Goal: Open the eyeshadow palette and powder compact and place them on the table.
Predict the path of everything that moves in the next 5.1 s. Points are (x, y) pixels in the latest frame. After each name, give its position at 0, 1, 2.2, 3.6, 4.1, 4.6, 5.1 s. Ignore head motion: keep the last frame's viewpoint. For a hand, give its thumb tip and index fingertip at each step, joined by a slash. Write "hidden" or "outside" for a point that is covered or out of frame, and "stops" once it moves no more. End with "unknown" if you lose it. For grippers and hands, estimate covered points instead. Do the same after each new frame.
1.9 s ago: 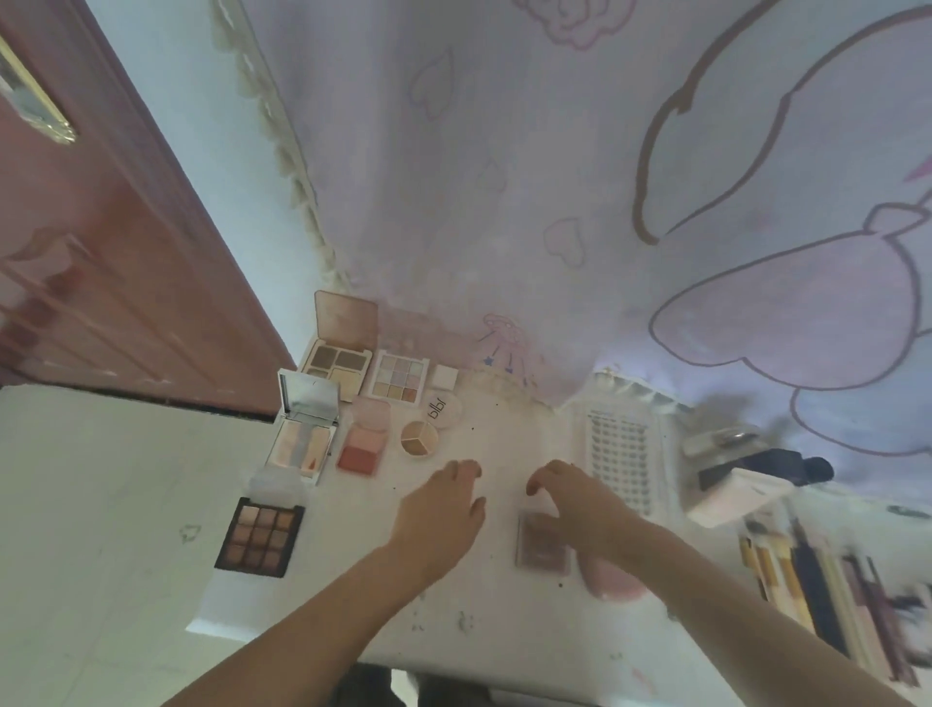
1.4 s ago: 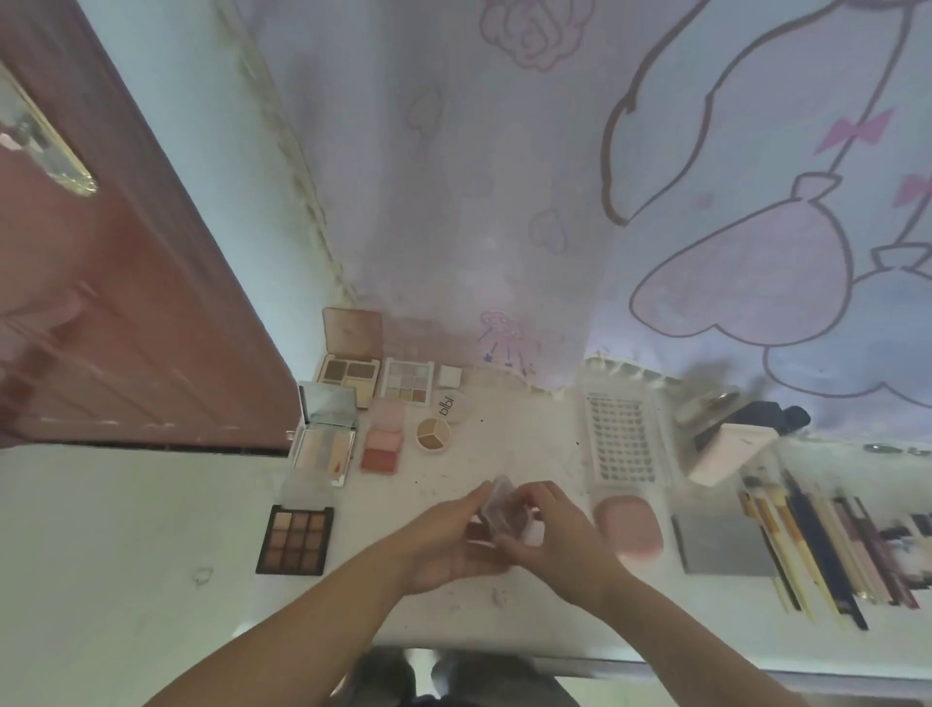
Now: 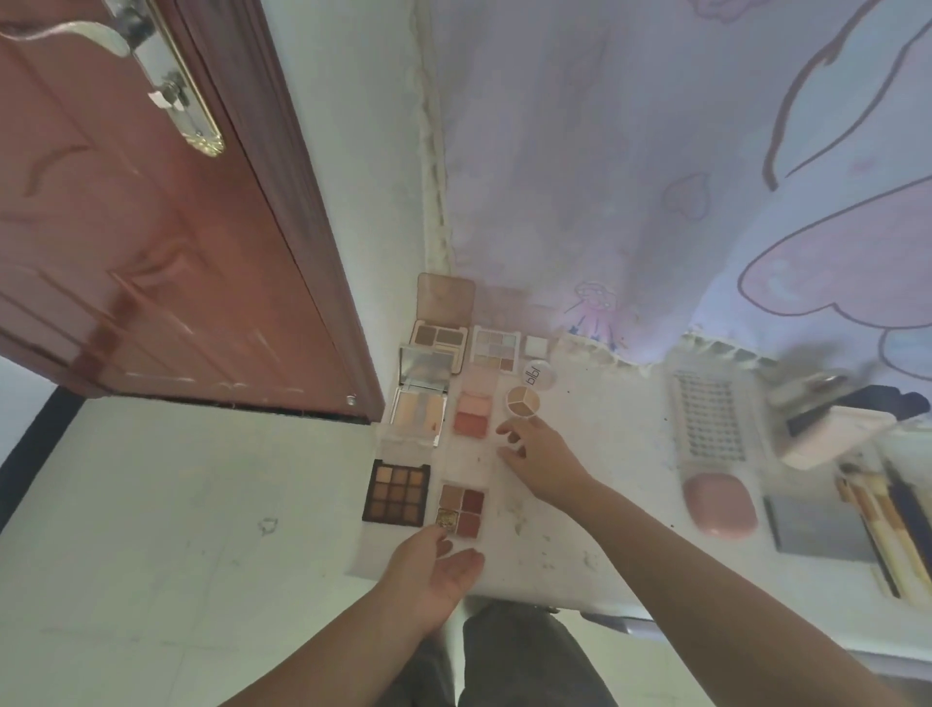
rounded pink powder compact: (719, 504) (699, 479) (532, 487) stops
false eyelash tray: (712, 418) (712, 418) (712, 418) (695, 416) (600, 384) stops
clear plastic eyelash tray cover: (712, 418) (712, 418) (712, 418) (657, 417) (519, 332) (507, 346) (492, 367)
left hand: (462, 535)/(465, 541) (675, 450)/(704, 467) (566, 514)/(536, 511) (693, 410)/(668, 394) (562, 332)/(575, 345) (557, 348)/(529, 321) (609, 338)/(596, 301)
right hand: (501, 446)/(498, 432) (691, 504)/(678, 441) (550, 433)/(541, 415) (718, 390)/(672, 396) (645, 383)/(620, 377) (636, 379)/(639, 366) (715, 417)/(697, 412)

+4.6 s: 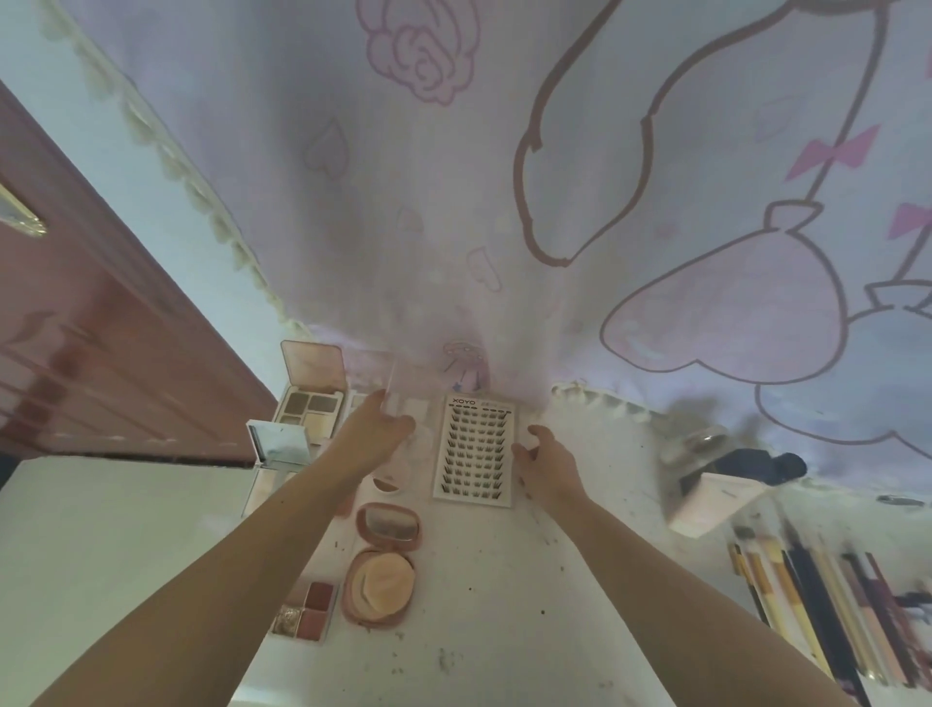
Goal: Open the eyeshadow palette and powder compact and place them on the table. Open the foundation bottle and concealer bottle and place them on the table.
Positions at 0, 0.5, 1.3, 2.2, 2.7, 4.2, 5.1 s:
clear plastic eyelash tray cover: (390, 408) (381, 436) stops
rectangular silver powder compact: (740, 613) (740, 613) (683, 617) (614, 622) (587, 618) (492, 578) (492, 578)
peach cosmetic tube: (714, 504) (714, 504) (714, 504) (714, 504) (714, 504) (714, 520) (716, 560)
left hand: (410, 420)/(392, 389) (455, 411)/(448, 369) (642, 596)/(649, 583) (589, 585)/(594, 547) (557, 591)/(562, 553) (694, 542)/(708, 557) (720, 575)/(708, 576)
right hand: (516, 442)/(528, 424) (584, 488)/(569, 481) (680, 638)/(667, 592) (593, 611)/(588, 570) (586, 587)/(567, 553) (738, 492)/(699, 460) (719, 496)/(724, 547)

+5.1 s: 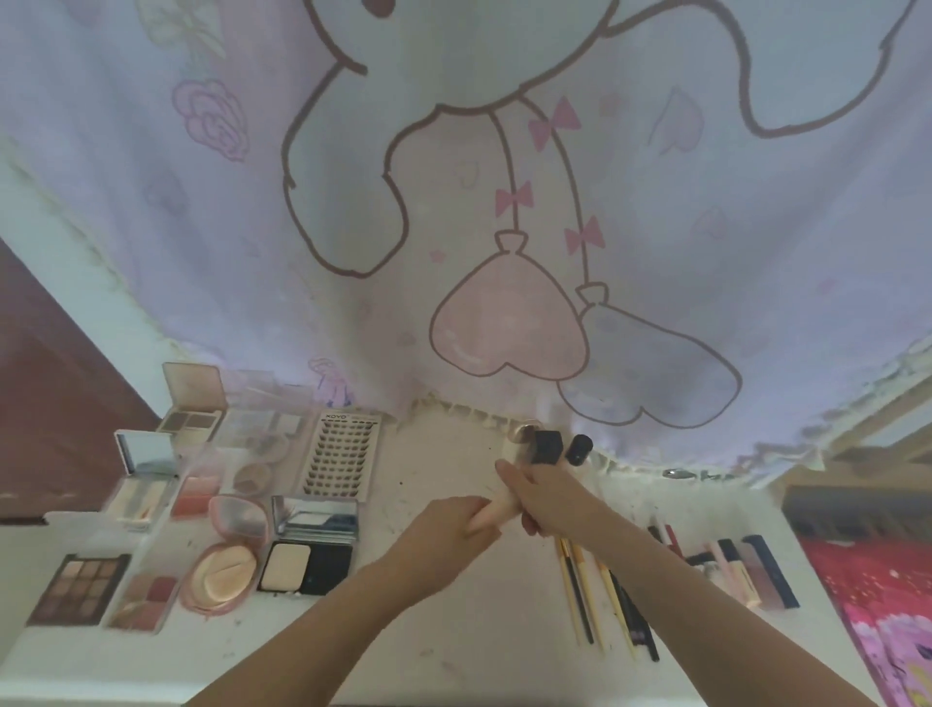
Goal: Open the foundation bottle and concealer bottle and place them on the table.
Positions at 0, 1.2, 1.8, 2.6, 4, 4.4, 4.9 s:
peach cosmetic tube: (497, 512) (403, 464) (409, 424) (398, 429) stops
small peach tube cap: (518, 500) (464, 458) (445, 415) (431, 421) stops
squat cream-white bottle: (521, 437) (521, 437) (521, 437) (471, 430) (440, 477) (435, 502) (414, 437)
shiny metallic bottle cap: (524, 430) (524, 430) (524, 430) (484, 408) (479, 453) (471, 480) (469, 469)
left hand: (495, 521)/(493, 527) (400, 446)/(397, 446) (407, 430)/(404, 420) (481, 432)/(476, 420) (455, 465)/(448, 448) (452, 492)/(449, 472) (423, 452)/(415, 435)
right hand: (497, 457)/(509, 503) (458, 460)/(457, 457) (444, 421)/(450, 409) (481, 399)/(488, 410) (454, 431)/(472, 461) (455, 455)/(465, 479) (459, 467)/(471, 454)

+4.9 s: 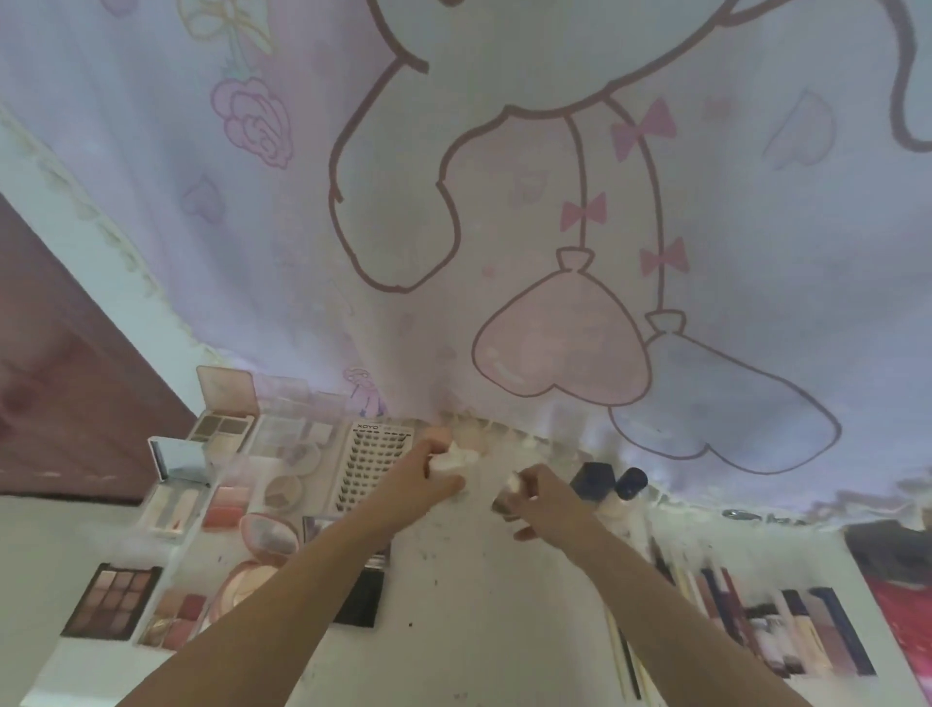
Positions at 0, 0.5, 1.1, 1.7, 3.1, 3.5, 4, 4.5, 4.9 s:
squat cream-white bottle: (453, 462) (504, 428) stops
shiny metallic bottle cap: (510, 499) (503, 473) (493, 466) stops
square glass foundation bottle: (582, 493) (582, 493) (575, 498) (518, 556) (423, 482) (430, 492) stops
square black cap: (596, 478) (596, 478) (590, 479) (568, 554) (455, 494) stops
round beige concealer bottle: (613, 504) (613, 504) (613, 504) (613, 504) (613, 504) (613, 504) (576, 497) (530, 515) (538, 504)
round black cap with applicator wand: (631, 483) (631, 483) (631, 483) (631, 483) (631, 483) (624, 487) (594, 478) (573, 507) (598, 496)
left hand: (462, 481)/(453, 459) (503, 434)/(508, 426) (559, 511)/(558, 476) (551, 584)/(539, 553) (439, 497)/(425, 465) (586, 489)/(591, 467) (587, 509)/(569, 477) (553, 541)/(542, 494) (566, 534)/(547, 457)
right hand: (500, 496)/(512, 482) (511, 471)/(505, 476) (598, 481)/(576, 455) (559, 570)/(563, 549) (455, 505)/(466, 472) (618, 455)/(619, 439) (582, 455)/(602, 476) (551, 488)/(566, 512) (593, 465)/(592, 500)

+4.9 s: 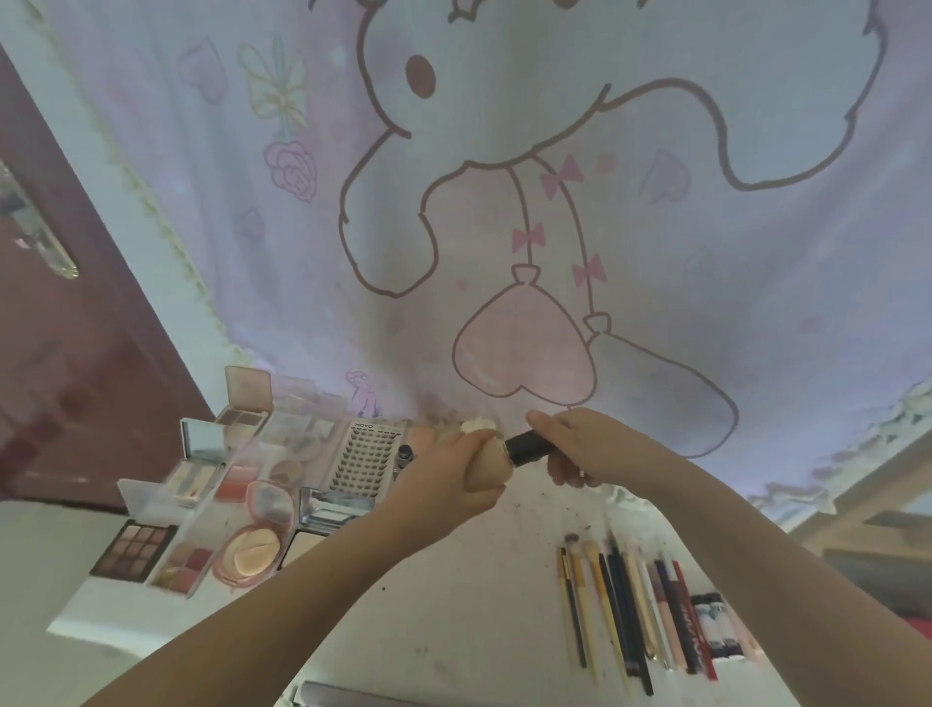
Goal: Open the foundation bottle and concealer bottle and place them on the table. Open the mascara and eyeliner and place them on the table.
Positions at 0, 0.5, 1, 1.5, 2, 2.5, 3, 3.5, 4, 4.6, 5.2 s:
round beige concealer bottle: (486, 461) (508, 454) (508, 450) (489, 460) (480, 466) (485, 467) (490, 467) (498, 476) stops
round black cap with applicator wand: (529, 446) (557, 435) (575, 411) (580, 410) (584, 410) (594, 399) (596, 416) (578, 485) (525, 474) (517, 469) (517, 469)
thin black-handled brush with gold ferrule: (574, 608) (574, 608) (574, 608) (574, 608) (574, 608) (574, 608) (574, 608) (574, 608) (574, 608) (574, 608) (552, 579)
slim pale wooden brush: (565, 608) (565, 608) (565, 608) (565, 608) (565, 608) (565, 608) (565, 608) (565, 608) (565, 608) (565, 608) (572, 573)
left hand: (505, 481)/(496, 423) (527, 473)/(509, 432) (528, 467)/(507, 430) (510, 475)/(488, 448) (502, 480)/(480, 449) (507, 482)/(486, 450) (509, 483)/(488, 450) (508, 485)/(500, 472) (505, 477)/(496, 466) (514, 540)/(507, 528) (552, 581)/(531, 576)
right hand: (522, 418)/(524, 449) (554, 439)/(543, 426) (569, 415)/(557, 403) (576, 414)/(561, 404) (583, 411)/(563, 401) (590, 398)/(573, 391) (595, 418)/(579, 411) (579, 494)/(566, 483) (520, 481)/(520, 468) (575, 523)/(571, 529) (563, 581)/(569, 576)

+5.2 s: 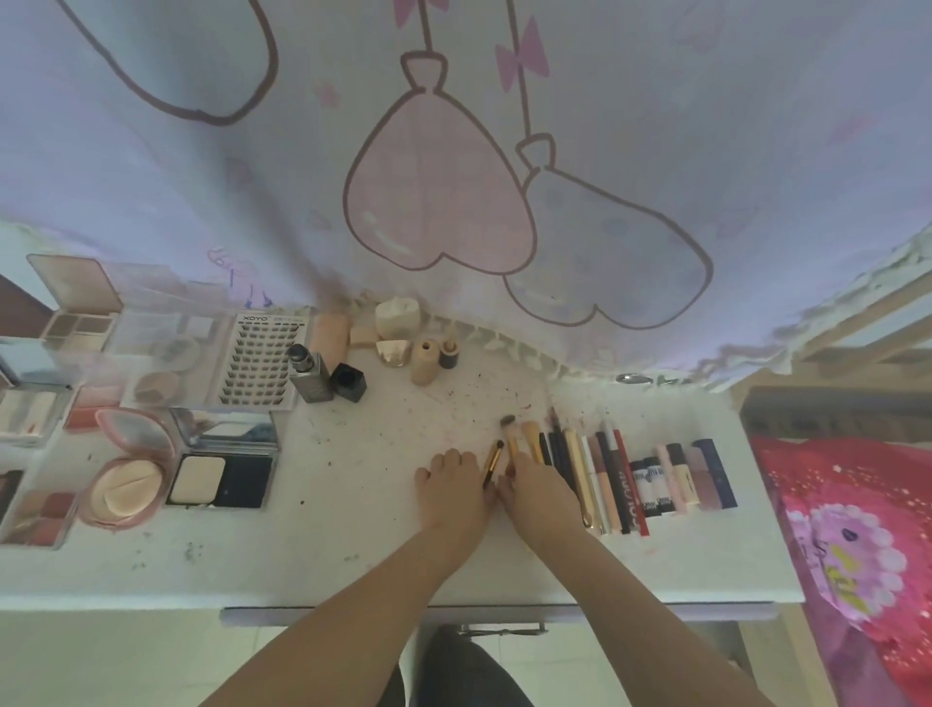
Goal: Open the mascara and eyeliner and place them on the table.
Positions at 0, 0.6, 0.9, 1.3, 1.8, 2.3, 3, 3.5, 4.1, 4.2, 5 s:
thin black-handled brush with gold ferrule: (491, 466) (448, 462) (392, 491) (295, 499) (296, 490) (297, 479) stops
slim pale wooden brush: (511, 459) (457, 459) (455, 454) (337, 471) (325, 463) stops
wooden brush with dark bristles: (515, 449) (515, 449) (515, 449) (515, 449) (515, 449) (524, 460) (347, 483) (333, 474) stops
wooden brush with fluffy tan bristles: (534, 449) (534, 449) (534, 449) (534, 449) (534, 449) (545, 488) (383, 480) (370, 477) stops
black eyeliner pen: (549, 458) (549, 458) (549, 458) (549, 458) (549, 458) (549, 458) (549, 458) (549, 458) (552, 491) (551, 492) (452, 457)
left hand: (491, 468)/(469, 463) (453, 464)/(452, 486) (410, 455)/(406, 483) (319, 470)/(300, 474) (337, 442)/(320, 437) (520, 446)/(512, 453) (359, 450)/(350, 457) (424, 437)/(407, 436) (528, 463)/(524, 466) (523, 468)/(518, 470) (432, 460)/(428, 484)
right hand: (502, 467)/(509, 460) (461, 458)/(449, 463) (460, 435)/(456, 441) (342, 431)/(349, 433) (382, 417)/(394, 424) (530, 432)/(544, 441) (380, 429)/(394, 436) (466, 417)/(476, 427) (533, 441)/(545, 447) (537, 447)/(543, 451) (469, 432)/(465, 454)

